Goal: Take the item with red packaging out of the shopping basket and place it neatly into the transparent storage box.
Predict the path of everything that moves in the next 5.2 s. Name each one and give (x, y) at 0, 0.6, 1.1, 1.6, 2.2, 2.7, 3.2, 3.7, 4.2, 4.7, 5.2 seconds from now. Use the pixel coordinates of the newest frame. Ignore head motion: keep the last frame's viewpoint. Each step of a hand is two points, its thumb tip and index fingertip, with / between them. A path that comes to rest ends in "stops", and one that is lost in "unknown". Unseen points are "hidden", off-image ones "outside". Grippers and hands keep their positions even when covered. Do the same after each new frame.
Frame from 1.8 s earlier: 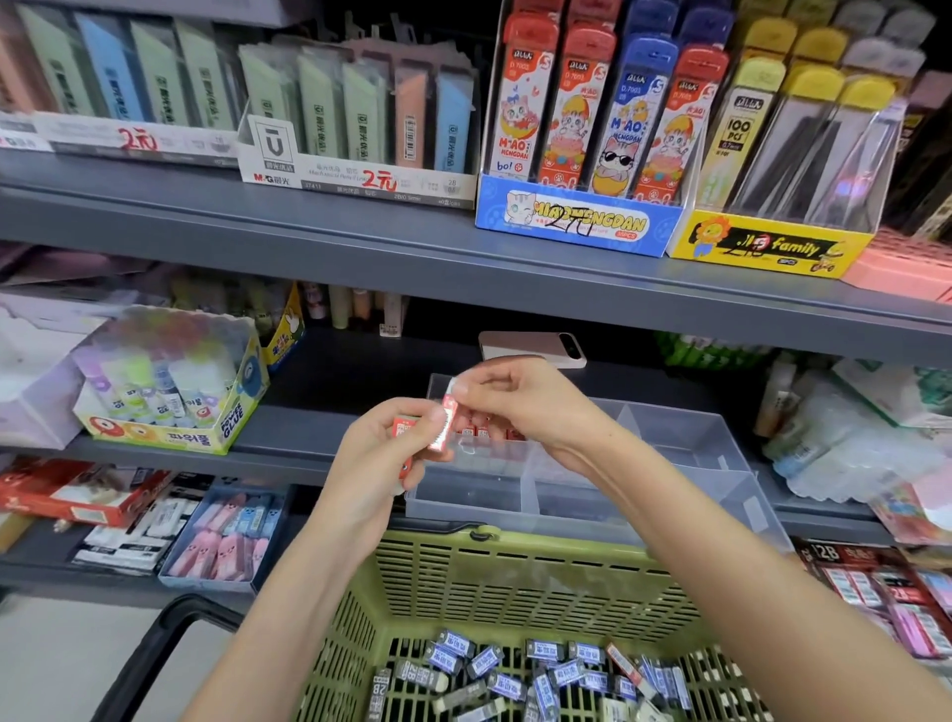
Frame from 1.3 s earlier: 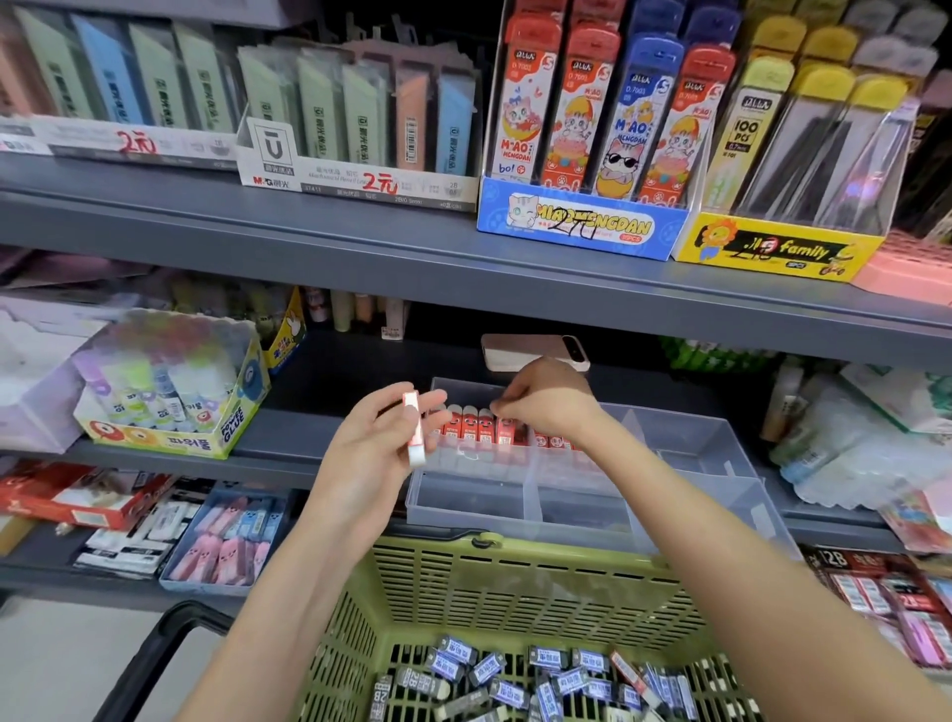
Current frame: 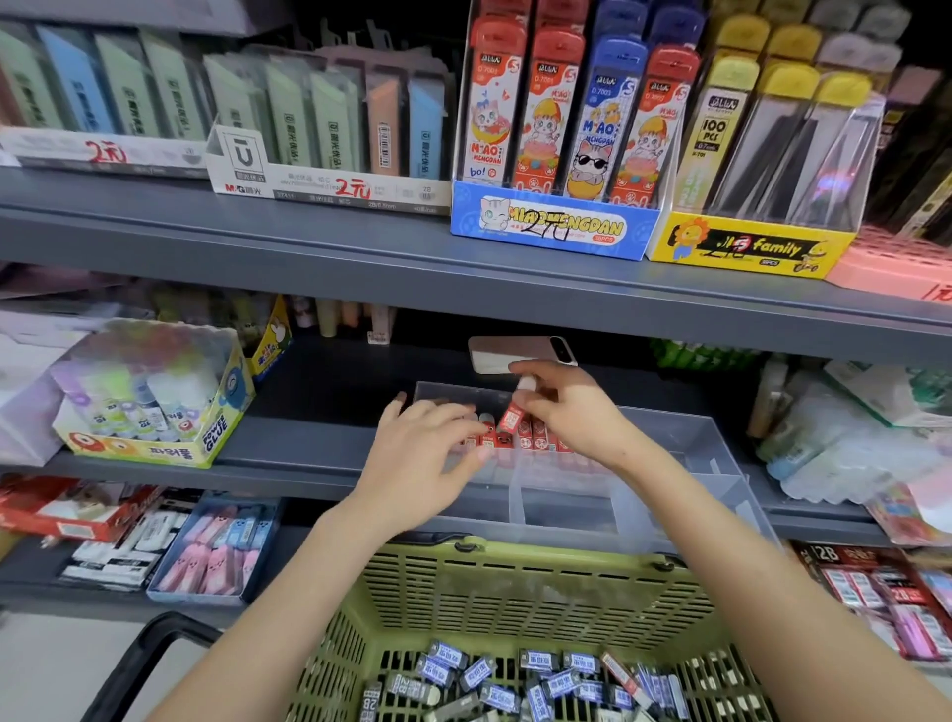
red-sleeved eraser: (516, 408) (504, 434) (504, 430) (524, 429) stops
bunch of red-sleeved erasers: (623, 677) (623, 677) (623, 677) (623, 677) (623, 680) (621, 690) outside outside outside outside (476, 720)
left hand: (487, 441)/(489, 421) (489, 446)/(493, 432) (484, 440)/(485, 422) (399, 546)/(404, 550) (523, 713)/(537, 710) (524, 715)/(535, 714) (532, 694)/outside outside outside outside (533, 716)/(523, 696)
right hand: (514, 392)/(506, 369) (497, 407)/(499, 402) (507, 411)/(499, 402) (632, 630)/(623, 625) (647, 717)/(643, 686) (619, 687)/outside outside outside outside outside outside

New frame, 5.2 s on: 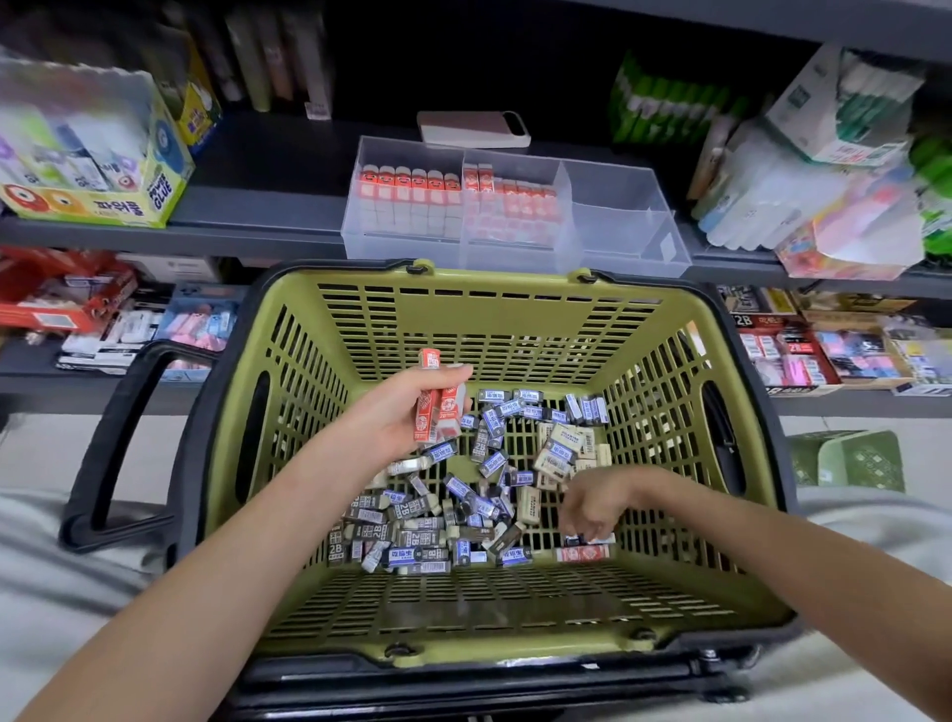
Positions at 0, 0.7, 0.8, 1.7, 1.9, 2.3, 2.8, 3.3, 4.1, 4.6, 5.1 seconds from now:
bunch of red-sleeved erasers: (437, 402) (429, 419) (429, 424) (331, 373) (332, 370) (328, 366) (328, 359) (280, 186) (292, 160) (359, 168) (386, 177)
red-sleeved eraser: (582, 554) (528, 507) (519, 499) hidden hidden hidden hidden hidden hidden hidden hidden
red-sleeved eraser: hidden hidden hidden (377, 533) (377, 533) (377, 533) (370, 520) (428, 179) (368, 164) stops
red-sleeved eraser: hidden hidden hidden hidden hidden hidden hidden hidden hidden (411, 151) (505, 183)
left hand: (478, 381)/(474, 382) (465, 385)/(461, 396) (475, 394)/(466, 406) (377, 349)/(367, 351) (379, 348)/(367, 349) (372, 337)/(368, 344) (370, 332)/(362, 340) (301, 131)/(288, 157) (293, 103)/(310, 128) (370, 97)/(391, 144) (415, 149)/(425, 152)
right hand: (575, 526)/(561, 525) (553, 534)/(548, 532) (521, 479)/(519, 478) (421, 550)/(390, 531) (456, 484)/(452, 477) (376, 526)/(378, 490) (372, 505)/(377, 491) (437, 158)/(445, 151) (340, 114)/(340, 118) (412, 152)/(412, 113) (504, 186)/(512, 164)

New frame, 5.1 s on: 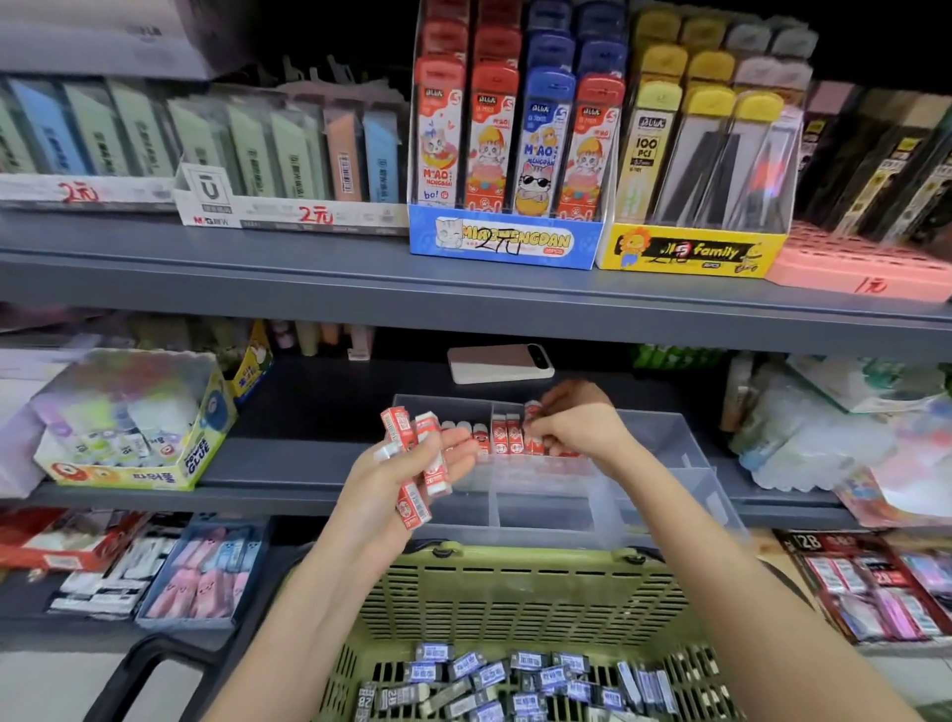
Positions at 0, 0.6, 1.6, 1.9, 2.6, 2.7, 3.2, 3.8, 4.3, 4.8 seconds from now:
bunch of red-sleeved erasers: (415, 464) (428, 467) (427, 474) (434, 469) (436, 468) (439, 466) hidden hidden hidden hidden
red-sleeved eraser: hidden (450, 451) (552, 435) (544, 436) (545, 438) hidden hidden hidden hidden (544, 435)
red-sleeved eraser: hidden hidden (440, 440) (458, 435) (462, 436) (472, 437) (460, 417) (417, 431) hidden hidden
red-sleeved eraser: hidden hidden hidden hidden hidden hidden (348, 475) (349, 453) (368, 444) (585, 418)
left hand: (445, 437)/(454, 427) (458, 429)/(466, 430) (455, 439)/(457, 443) (467, 443)/(468, 443) (459, 428)/(460, 457) (465, 427)/(466, 454) (344, 405)/(378, 418) (340, 424)/(339, 416) (359, 418)/(364, 405) (495, 447)/(482, 414)
right hand: (531, 435)/(539, 413) (478, 409)/(471, 417) (538, 410)/(550, 411) (533, 409)/(541, 427) (536, 415)/(534, 410) (499, 403)/(490, 401) (446, 400)/(463, 426) (405, 417)/(422, 425) (379, 441)/(396, 440) (591, 422)/(584, 432)

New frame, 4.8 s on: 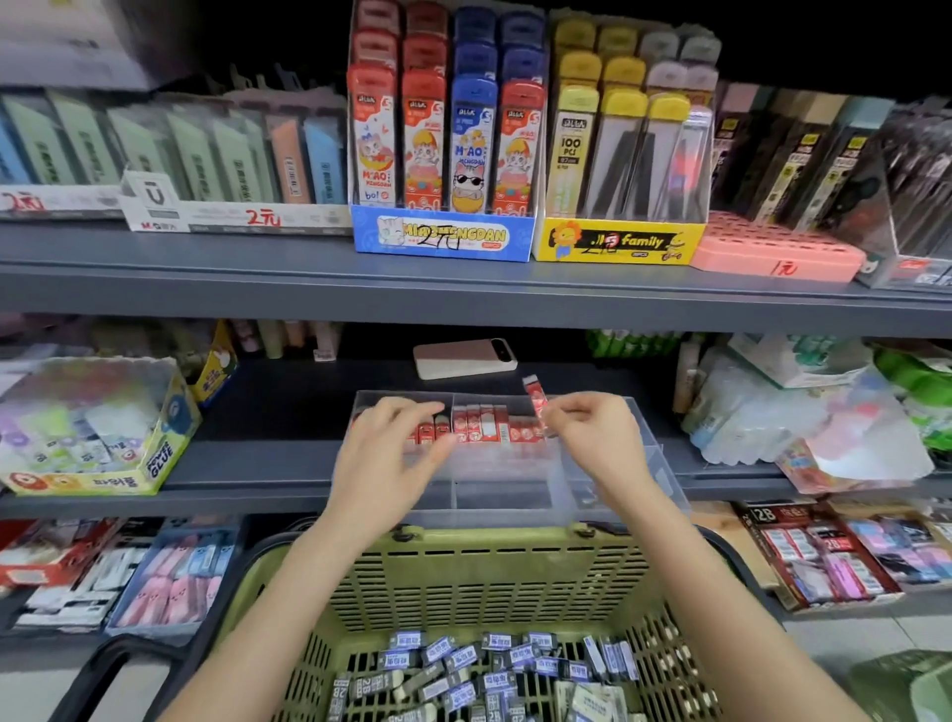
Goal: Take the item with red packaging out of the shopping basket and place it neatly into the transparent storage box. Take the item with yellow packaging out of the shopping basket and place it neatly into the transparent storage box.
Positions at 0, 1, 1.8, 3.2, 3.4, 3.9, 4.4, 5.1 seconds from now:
red-sleeved eraser: (538, 403) (517, 423) (517, 423) hidden hidden hidden hidden hidden
bunch of pale yellow erasers: hidden hidden (583, 703) (534, 691) (520, 696) (478, 671) (482, 674) (493, 681)
left hand: (450, 434)/(439, 404) (408, 532)/(409, 530) (459, 692)/(461, 672) (525, 643)/(557, 670) (534, 674)/(540, 674) (489, 655)/(505, 634) (486, 649)/(507, 640) (508, 623)/(530, 642)
right hand: (543, 407)/(537, 417) (525, 548)/(515, 549) outside/(572, 659) (544, 685)/(533, 662) (580, 675)/(574, 675) (576, 705)/(598, 681) (541, 709)/(588, 668) (468, 695)/(507, 587)

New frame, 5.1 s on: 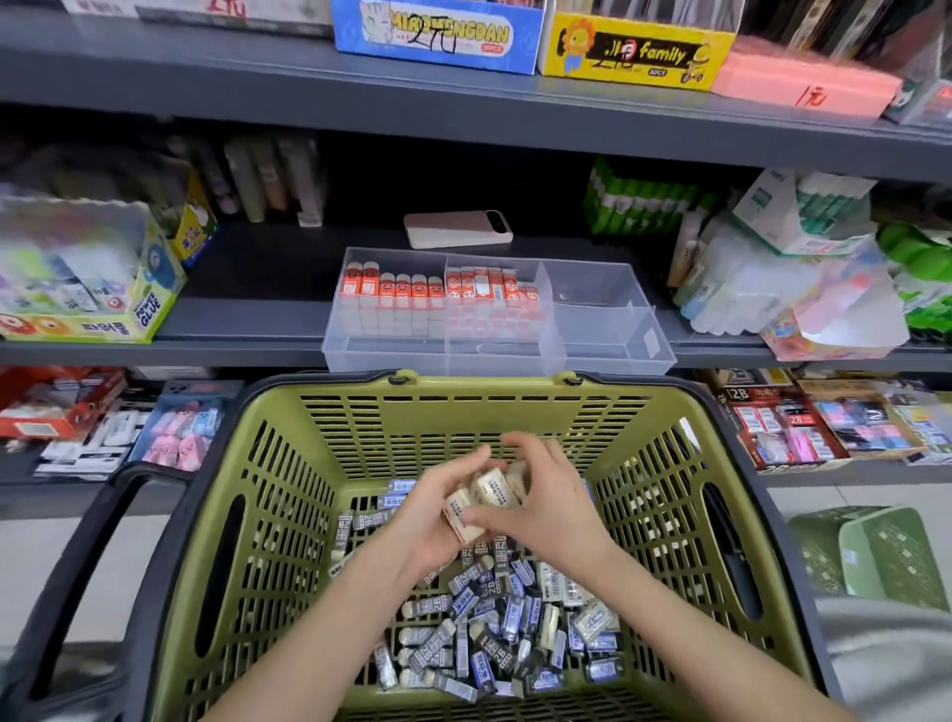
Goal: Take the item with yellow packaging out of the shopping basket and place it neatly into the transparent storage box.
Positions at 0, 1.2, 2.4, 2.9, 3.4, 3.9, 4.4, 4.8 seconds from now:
bunch of pale yellow erasers: (482, 502) (491, 301) (490, 289) (504, 294) (475, 296) (478, 289) (500, 299) hidden
pale yellow eraser: hidden (555, 321) (559, 299) (561, 307) stops
pale yellow eraser: hidden hidden (505, 269) (521, 274) (592, 252) (555, 302) stops
pale yellow eraser: hidden hidden hidden hidden (489, 275) (501, 260) (561, 242) (556, 281)
left hand: (497, 454)/(516, 474) (510, 234)/(523, 276) (513, 257)/(516, 254) (529, 254)/(538, 272) (497, 279)/(502, 272) (509, 256)/(510, 255) (550, 229)/(551, 259) (491, 295)/(507, 255)
right hand: (459, 510)/(497, 430) (562, 293)/(548, 300) (564, 278)/(557, 275) (555, 245)/(540, 258) (591, 254)/(597, 239) (566, 286)/(551, 291) (579, 237)/(562, 241) (567, 275)/(554, 277)

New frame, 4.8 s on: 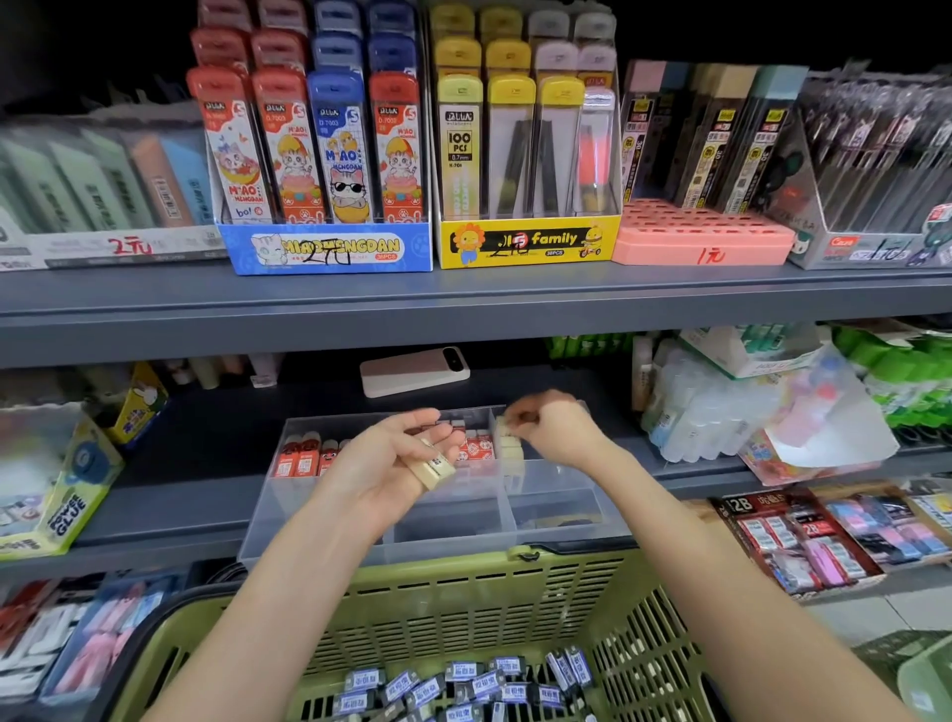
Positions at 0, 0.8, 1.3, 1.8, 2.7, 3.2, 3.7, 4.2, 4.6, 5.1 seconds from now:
pale yellow eraser: (430, 464) (526, 417) (532, 469) stops
left hand: (430, 465)/(443, 420) (513, 442)/(523, 401) (524, 521)/(516, 457) (474, 584)/(476, 561) outside outside outside outside outside outside/(458, 716)
right hand: (519, 420)/(508, 419) (539, 410)/(531, 413) (539, 436)/(524, 448) (544, 582)/(535, 573) outside outside outside outside (499, 721)/outside outside

